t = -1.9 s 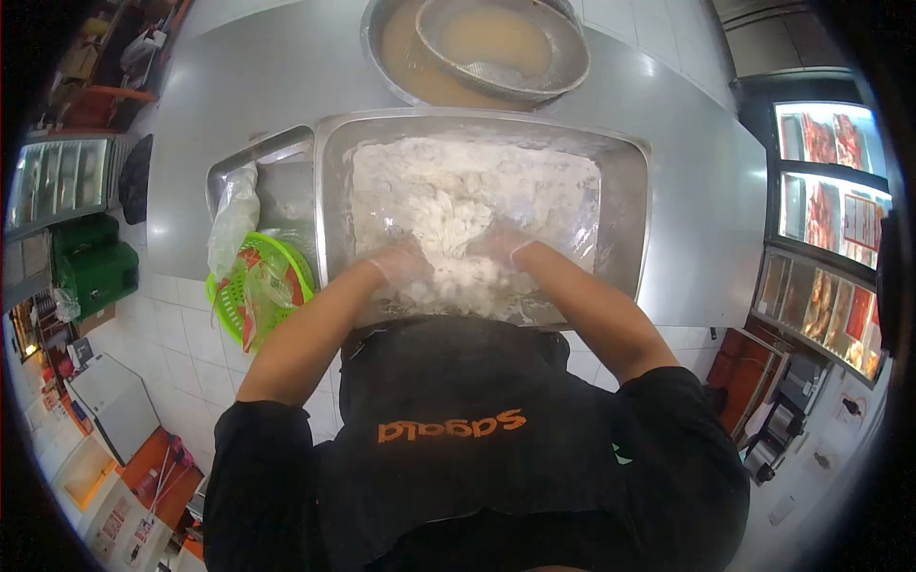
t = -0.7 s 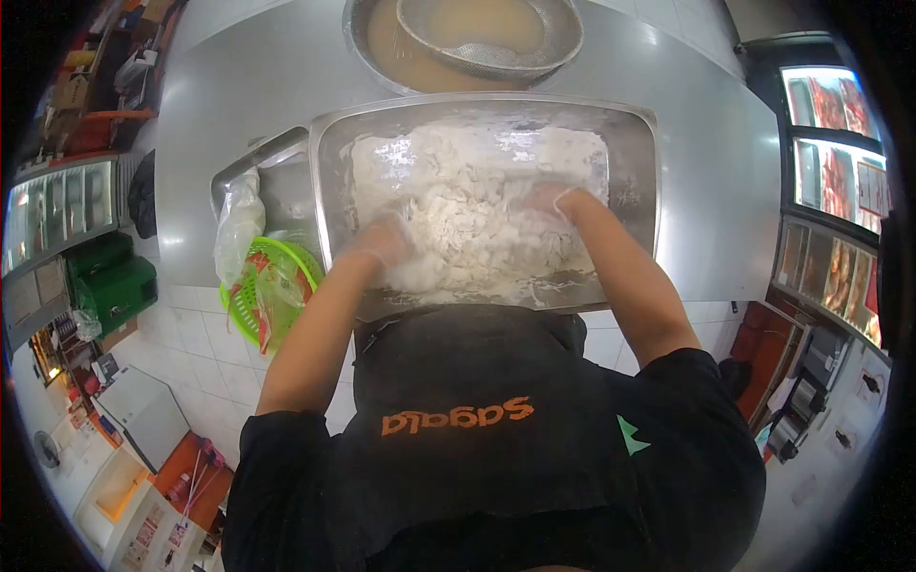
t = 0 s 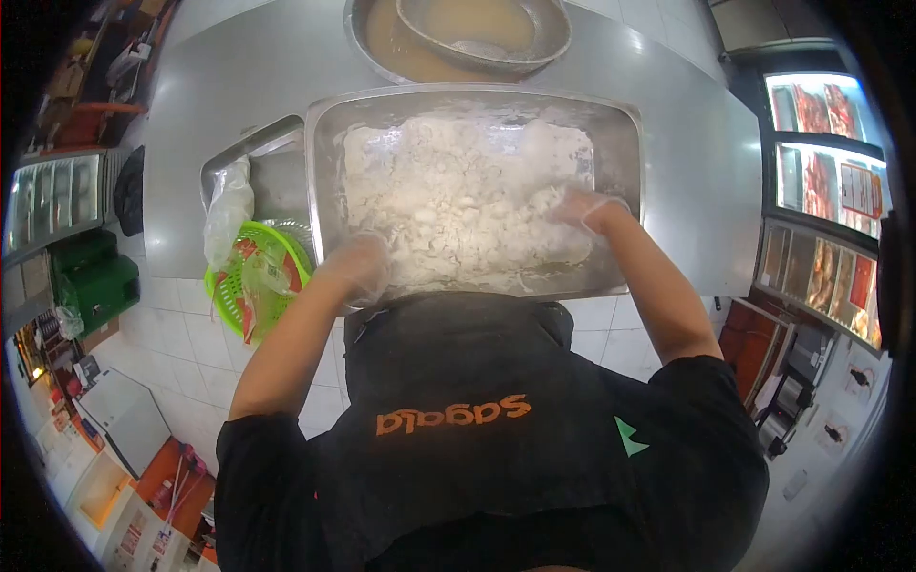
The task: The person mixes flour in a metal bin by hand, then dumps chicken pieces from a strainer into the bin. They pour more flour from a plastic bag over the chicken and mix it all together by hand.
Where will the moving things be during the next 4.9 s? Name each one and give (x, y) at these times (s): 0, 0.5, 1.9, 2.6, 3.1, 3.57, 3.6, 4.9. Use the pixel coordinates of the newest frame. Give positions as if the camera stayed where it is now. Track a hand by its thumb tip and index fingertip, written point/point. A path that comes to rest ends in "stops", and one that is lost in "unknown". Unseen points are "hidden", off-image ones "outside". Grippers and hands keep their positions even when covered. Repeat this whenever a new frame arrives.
flour-coated chicken pieces: (458, 222) (443, 213) (452, 227) (464, 201) (450, 204) (436, 192) (435, 192) (419, 202)
left hand: (379, 261)/(381, 245) (418, 251)/(423, 249) (401, 256)/(390, 255) (402, 222)/(388, 213) (417, 246)/(403, 230) (395, 212)/(377, 192) (396, 211)/(376, 190) (386, 211)/(370, 182)
right hand: (542, 222)/(549, 213) (455, 248)/(446, 234) (507, 254)/(505, 238) (551, 180)/(556, 169) (470, 241)/(459, 229) (490, 171)/(503, 133) (476, 177)/(489, 135) (471, 188)/(464, 164)

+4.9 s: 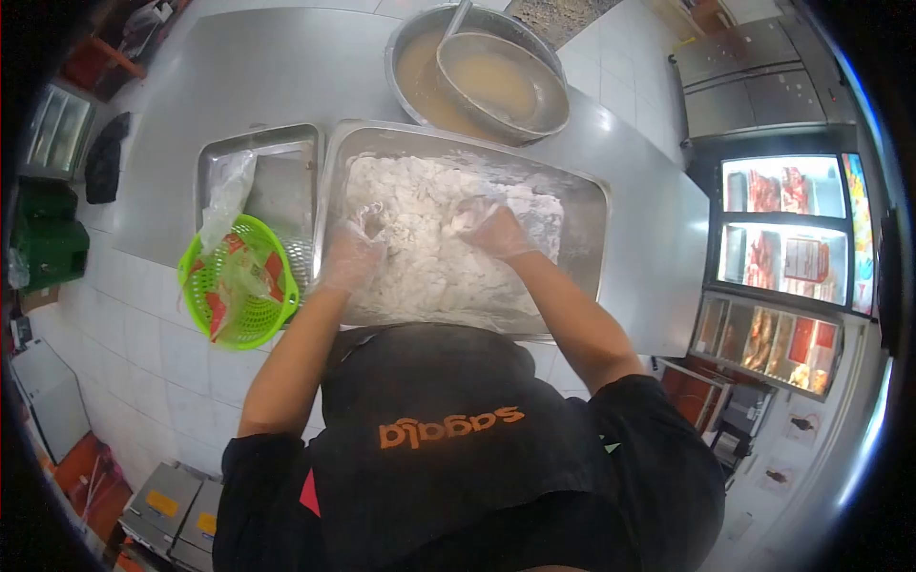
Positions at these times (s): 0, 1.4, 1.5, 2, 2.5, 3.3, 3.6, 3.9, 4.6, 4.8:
flour-coated chicken pieces: (415, 236) (446, 245) (443, 246) (449, 243) (415, 242) (431, 243) (445, 229) (427, 238) stops
left hand: (387, 236)/(375, 207) (417, 244)/(408, 209) (401, 231)/(392, 201) (427, 276)/(433, 240) (387, 271)/(382, 247) (396, 264)/(393, 250) (469, 301)/(479, 257) (398, 280)/(399, 261) (397, 284)/(398, 252) (397, 276)/(392, 258)
right hand: (463, 232)/(459, 210) (470, 258)/(475, 239) (491, 257)/(493, 237) (492, 254)/(494, 224) (408, 187)/(406, 168) (463, 226)/(467, 210) (531, 228)/(528, 202) (448, 207)/(448, 183) (460, 255)/(450, 228) (457, 237)/(452, 227)

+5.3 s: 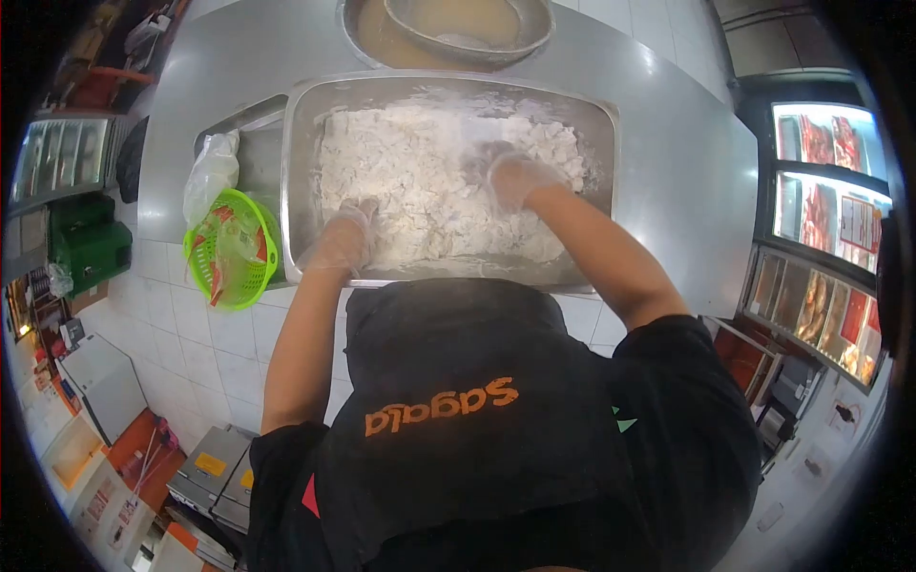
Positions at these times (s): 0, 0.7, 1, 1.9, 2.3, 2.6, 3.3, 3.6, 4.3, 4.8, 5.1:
flour-coated chicken pieces: (421, 189) (416, 189) (422, 193) (436, 182) (420, 177) (409, 189) (371, 189) (365, 198) (386, 192) (379, 184) (390, 201)
left hand: (374, 229)/(369, 209) (396, 234)/(381, 200) (398, 241)/(397, 209) (379, 186)/(368, 179) (448, 225)/(469, 184) (375, 229)/(370, 225) (337, 212)/(333, 201) (330, 206)/(326, 196) (374, 187)/(383, 197) (327, 184)/(332, 166) (367, 235)/(349, 215)
right hand: (494, 193)/(467, 160) (473, 188)/(457, 179) (483, 216)/(489, 210) (526, 203)/(530, 200) (570, 112)/(565, 100) (436, 158)/(433, 130) (348, 167)/(360, 160) (354, 206)/(352, 198) (388, 215)/(393, 203) (427, 158)/(427, 138) (427, 197)/(420, 161)

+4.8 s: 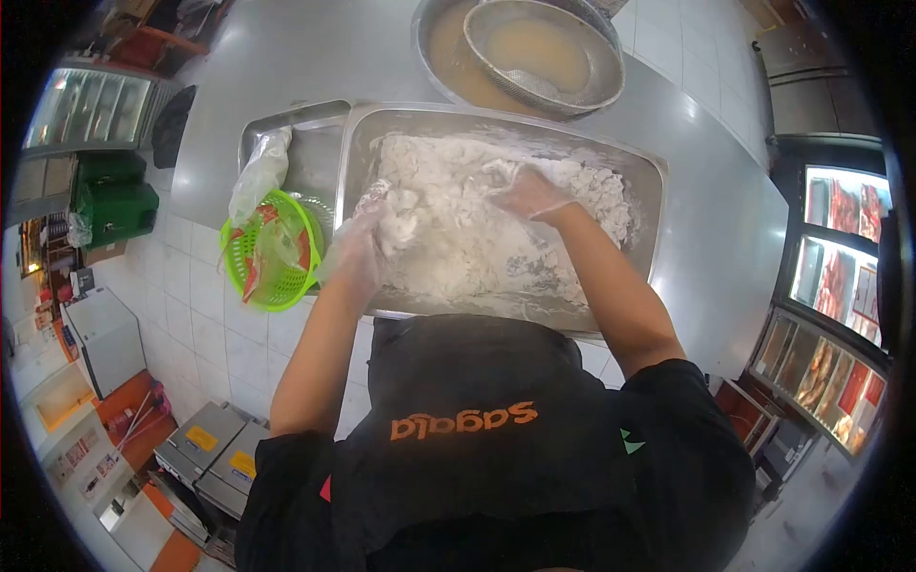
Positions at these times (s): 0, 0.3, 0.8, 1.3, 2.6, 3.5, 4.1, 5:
flour-coated chicken pieces: (437, 217) (442, 232) (426, 223) (431, 217) (437, 230) (488, 226) (496, 220) (440, 233)
left hand: (387, 211)/(392, 191) (414, 262)/(397, 238) (407, 261)/(412, 238) (400, 236)/(384, 203) (412, 255)/(411, 226) (431, 249)/(426, 236) (463, 231)/(456, 187) (409, 271)/(413, 270)
right hand: (487, 200)/(487, 177) (479, 236)/(477, 198) (426, 230)/(413, 216) (446, 226)/(441, 216) (469, 246)/(457, 229) (596, 204)/(584, 179) (563, 187)/(568, 165) (452, 272)/(459, 251)

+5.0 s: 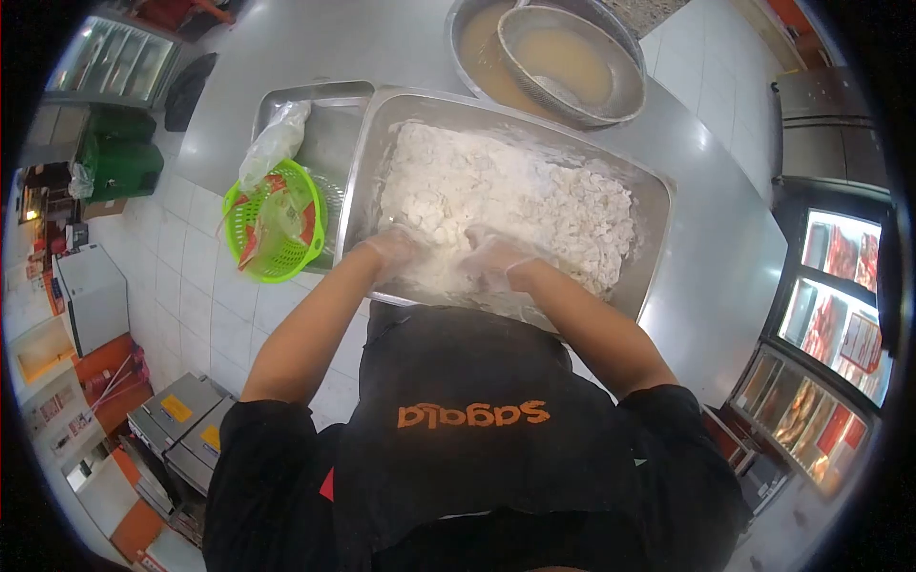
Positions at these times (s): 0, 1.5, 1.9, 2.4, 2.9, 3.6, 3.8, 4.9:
flour-coated chicken pieces: (447, 226) (429, 200) (446, 204) (459, 208) (475, 207) (483, 207) (469, 206) (479, 211)
left hand: (410, 260)/(415, 260) (398, 232)/(389, 192) (412, 220)/(401, 199) (438, 238)/(433, 217) (446, 248)/(445, 236) (453, 209)/(464, 175) (433, 217)/(441, 186) (438, 215)/(432, 188)
right hand: (456, 265)/(463, 246) (440, 212)/(427, 184) (469, 187)/(469, 160) (478, 184)/(475, 172) (495, 197)/(493, 183) (525, 199)/(514, 170) (511, 199)/(495, 178) (517, 242)/(512, 227)

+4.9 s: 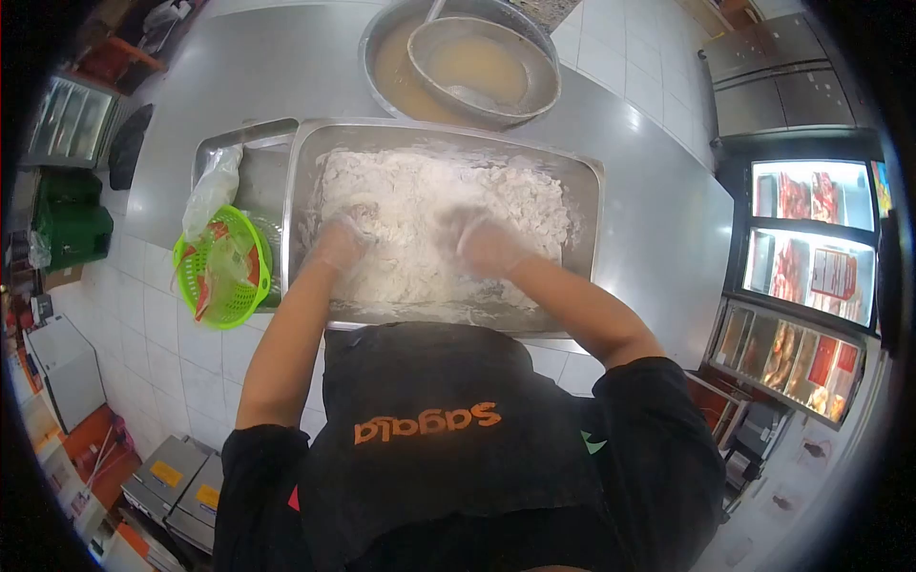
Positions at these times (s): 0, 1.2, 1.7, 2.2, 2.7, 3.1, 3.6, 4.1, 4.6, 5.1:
flour-coated chicken pieces: (412, 226) (386, 195) (394, 231) (388, 227) (384, 224) (383, 224) (394, 224) (391, 225) (379, 220) (444, 230)
left hand: (374, 237)/(364, 212) (380, 181)/(366, 181) (358, 247)/(345, 227) (360, 234)/(342, 199) (372, 250)/(349, 223) (367, 244)/(363, 221) (365, 241)/(355, 217) (380, 245)/(377, 213) (342, 217)/(340, 204) (397, 196)/(370, 167)
right hand: (453, 250)/(446, 236) (389, 188)/(396, 180) (444, 212)/(452, 198) (424, 211)/(410, 186) (410, 193)/(382, 181) (394, 201)/(382, 192) (427, 207)/(412, 189) (402, 206)/(394, 185) (386, 199)/(385, 186) (488, 196)/(486, 173)

